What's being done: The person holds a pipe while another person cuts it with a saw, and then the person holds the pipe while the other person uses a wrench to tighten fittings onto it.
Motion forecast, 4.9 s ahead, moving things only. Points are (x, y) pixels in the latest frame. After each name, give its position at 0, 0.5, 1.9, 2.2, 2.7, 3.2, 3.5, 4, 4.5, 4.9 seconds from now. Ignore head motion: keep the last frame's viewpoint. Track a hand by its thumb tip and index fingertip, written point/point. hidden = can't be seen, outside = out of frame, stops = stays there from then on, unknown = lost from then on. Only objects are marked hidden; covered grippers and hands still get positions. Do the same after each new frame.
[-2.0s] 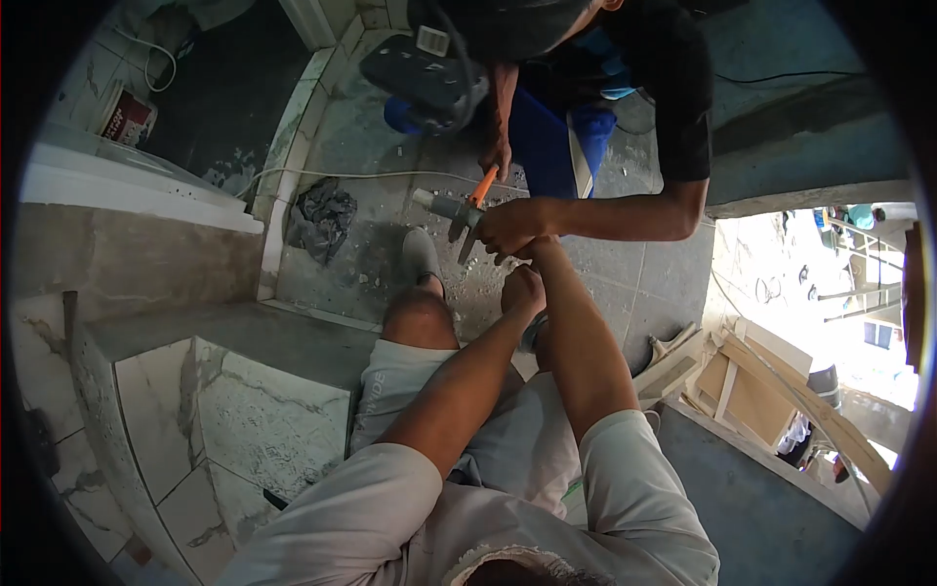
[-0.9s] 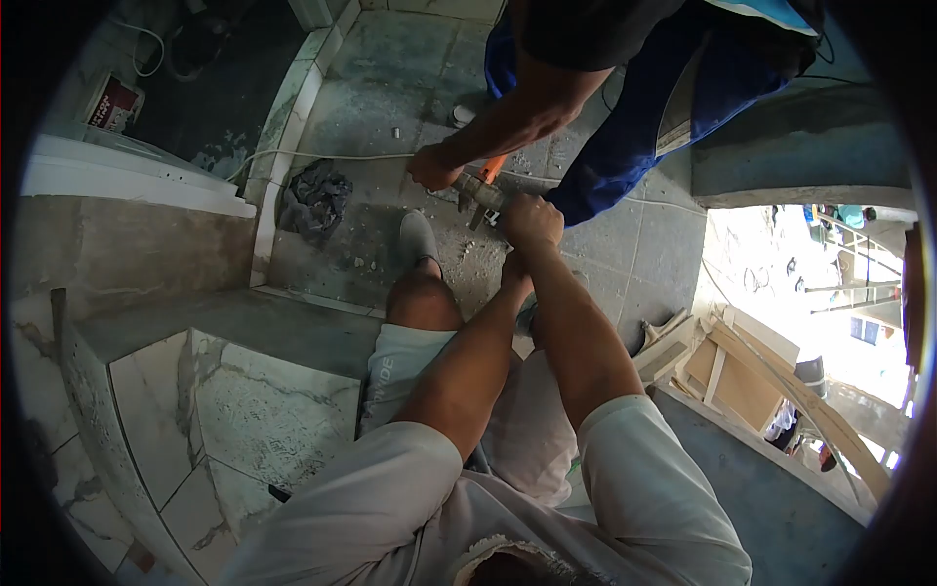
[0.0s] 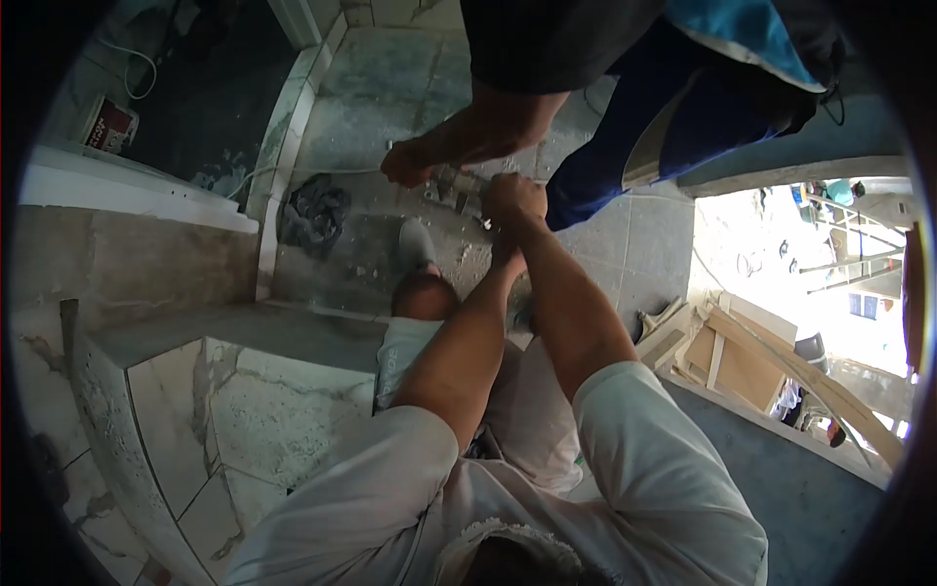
gray pipe with elbow and fittings: (474, 185) hidden (488, 207) hidden hidden hidden (472, 189) (484, 196) (483, 200) (488, 194)
left hand: (552, 241)/(530, 217) (536, 233)/(520, 236) (534, 254)/(521, 257) (539, 251)/(525, 247) unknown
right hand: (496, 197)/(500, 192) (494, 205)/(496, 197) (501, 221)/(508, 211) (513, 222)/(520, 216) (511, 220)/(516, 221) (508, 224)/(521, 219) (502, 226)/(518, 209) (504, 230)/(514, 211) (505, 228)/(517, 209) (508, 226)/(522, 207)

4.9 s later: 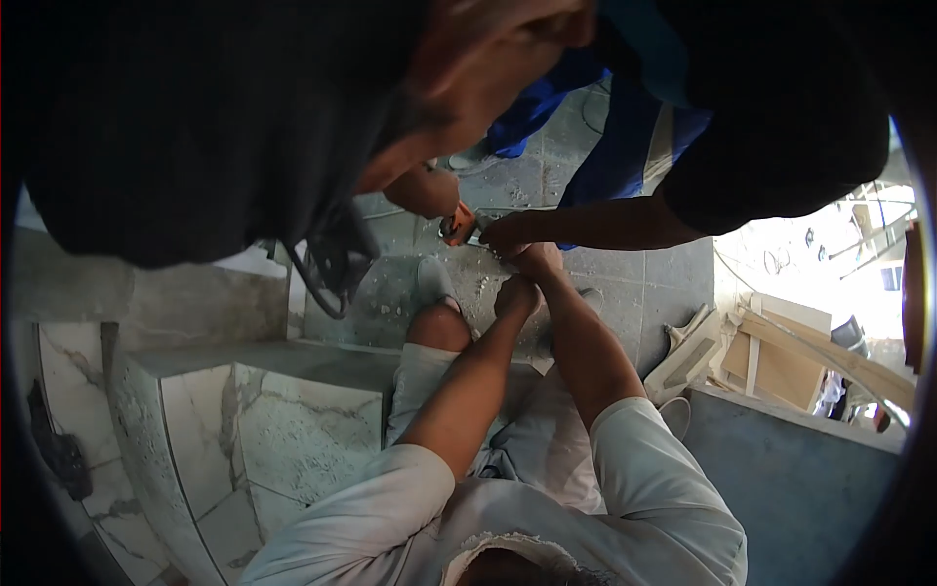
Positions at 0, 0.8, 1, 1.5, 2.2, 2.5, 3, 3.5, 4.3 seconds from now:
gray pipe with elbow and fittings: (485, 223) (505, 237) (520, 254) (533, 252) (542, 256) (538, 255) (549, 261) (560, 268) (547, 276)
left hand: (533, 282)/(525, 284) (534, 304)/(524, 288) (450, 295)/(447, 280) (449, 227)/(453, 220) (526, 293)/(525, 287) (531, 284)/(529, 273) (564, 249)/(567, 236) (553, 243)/(547, 232) (535, 263)/(534, 254)
right hand: (505, 251)/(519, 232) (519, 255)/(529, 250) (528, 252)/(531, 248) (534, 262)/(540, 265) (536, 272)/(535, 274) (538, 265)/(535, 271) (540, 261)/(540, 271) (547, 273)/(549, 277) (537, 289)/(546, 290)

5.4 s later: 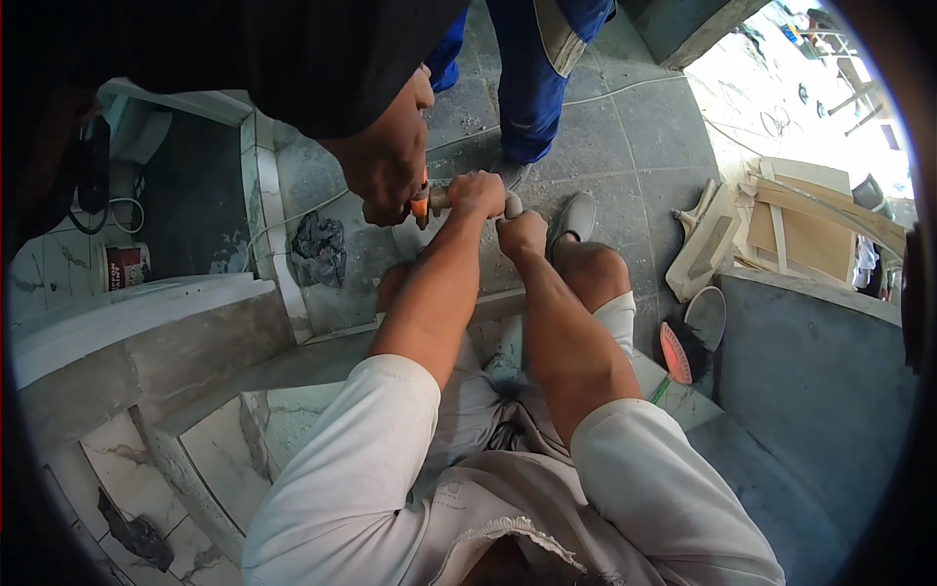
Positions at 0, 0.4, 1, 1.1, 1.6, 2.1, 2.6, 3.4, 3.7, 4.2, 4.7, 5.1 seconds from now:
gray pipe with elbow and fittings: (490, 199) (486, 209) (475, 214) (479, 215) (460, 217) (477, 207) (498, 174) (485, 170) (480, 173) (489, 178) (501, 183) (502, 178)
left hand: (486, 197)/(487, 192) (483, 208)/(482, 201) (473, 213)/(471, 205) (474, 216)/(472, 207) (458, 223)/(455, 212) (477, 206)/(474, 199) (501, 175)/(487, 172) (508, 161)/(509, 170) (508, 165)/(503, 165) (522, 232)/(512, 225) (520, 245)/(513, 240) (526, 236)/(519, 230)
right hand: (503, 217)/(515, 222) (498, 226)/(511, 229) (483, 224)/(497, 230) (484, 225)/(498, 232) (466, 227)/(479, 237) (481, 220)/(493, 230) (497, 191)/(521, 198) (495, 199)/(503, 196) (487, 144)/(495, 153) (494, 197)/(506, 185) (497, 202)/(512, 193) (497, 196)/(514, 185)

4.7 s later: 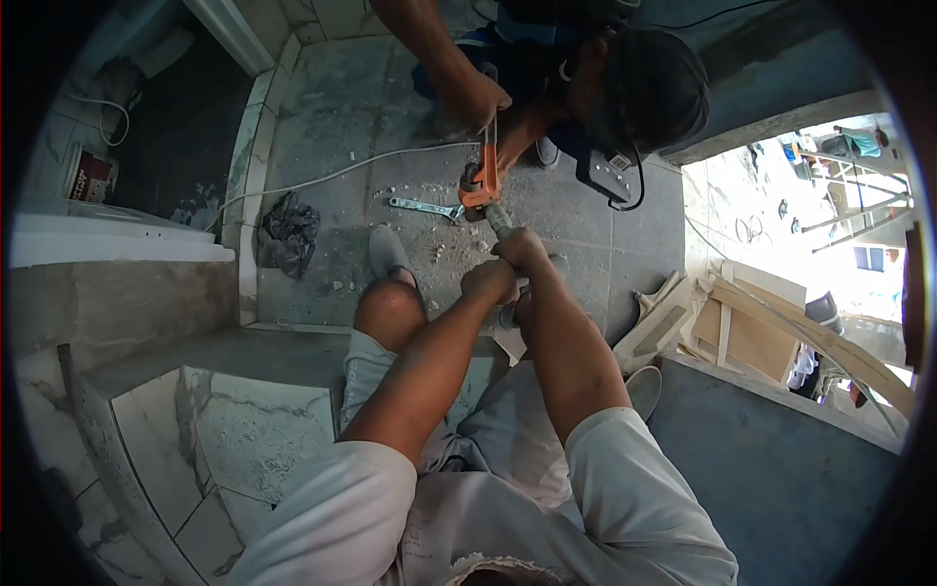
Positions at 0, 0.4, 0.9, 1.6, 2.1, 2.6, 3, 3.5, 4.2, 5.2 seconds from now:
gray pipe with elbow and fittings: (504, 229) (506, 225) (503, 222) (501, 219) (502, 221) (510, 229) (514, 240) (515, 238) (522, 235) (531, 247)
left hand: (507, 293)/(500, 285) (515, 286)/(508, 278) (507, 280)/(505, 274) (506, 271)/(503, 274) (506, 277)/(502, 272) (507, 283)/(504, 277) (512, 295)/(507, 286) (514, 294)/(508, 291) (510, 287)/(508, 288) (523, 293)/(521, 295)
right hand: (492, 245)/(506, 240) (496, 240)/(513, 234) (492, 236)/(508, 230) (493, 233)/(506, 229) (493, 236)/(507, 231) (496, 242)/(513, 241) (497, 250)/(506, 257) (500, 253)/(511, 258) (508, 250)/(516, 253) (520, 252)/(530, 258)

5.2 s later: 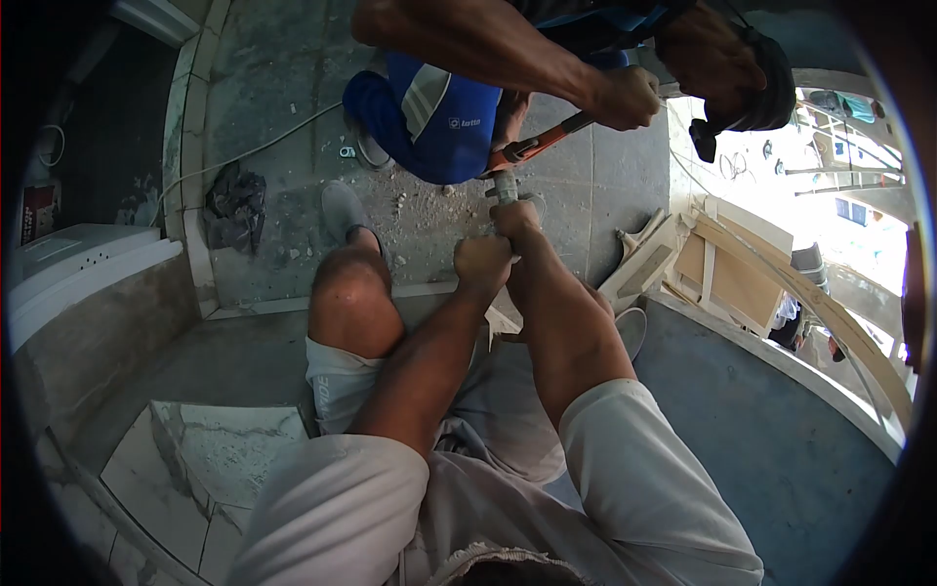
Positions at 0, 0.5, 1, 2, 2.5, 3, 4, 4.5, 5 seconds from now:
gray pipe with elbow and fittings: (507, 196) (510, 198) (515, 191) (526, 204) (522, 194) (503, 184) (512, 180) stops
left hand: (499, 252)/(497, 254) (507, 255)/(501, 258) (526, 259)/(513, 250) (534, 269)/(521, 260) (525, 251)/(512, 244) (524, 244)/(516, 222) (540, 259)/(528, 237) stops
right hand: (493, 203)/(505, 208) (500, 210)/(511, 215) (513, 207)/(525, 202) (524, 222)/(531, 223) (521, 206)/(530, 205) (527, 207)/(526, 203) (507, 206)/(513, 203) (513, 204)/(517, 200) (517, 207)/(520, 204)

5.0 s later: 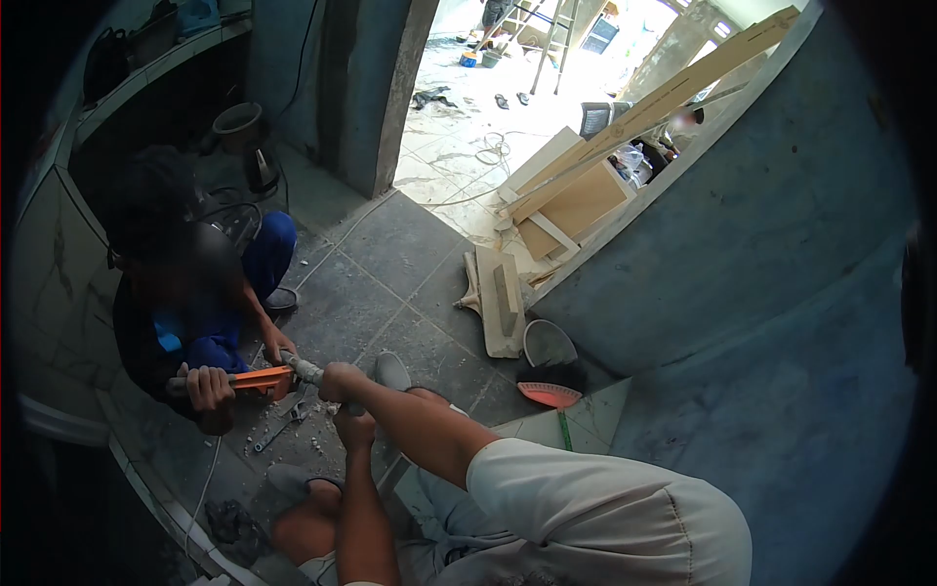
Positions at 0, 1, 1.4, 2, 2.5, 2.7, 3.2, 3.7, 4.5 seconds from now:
gray pipe with elbow and fittings: (315, 375) (320, 371) (326, 369) (334, 368) (321, 380) stops
right hand: (326, 390)/(332, 384) (328, 387)/(334, 382) (334, 385)/(339, 379) (342, 377)/(347, 373) (332, 391)/(338, 381) stops

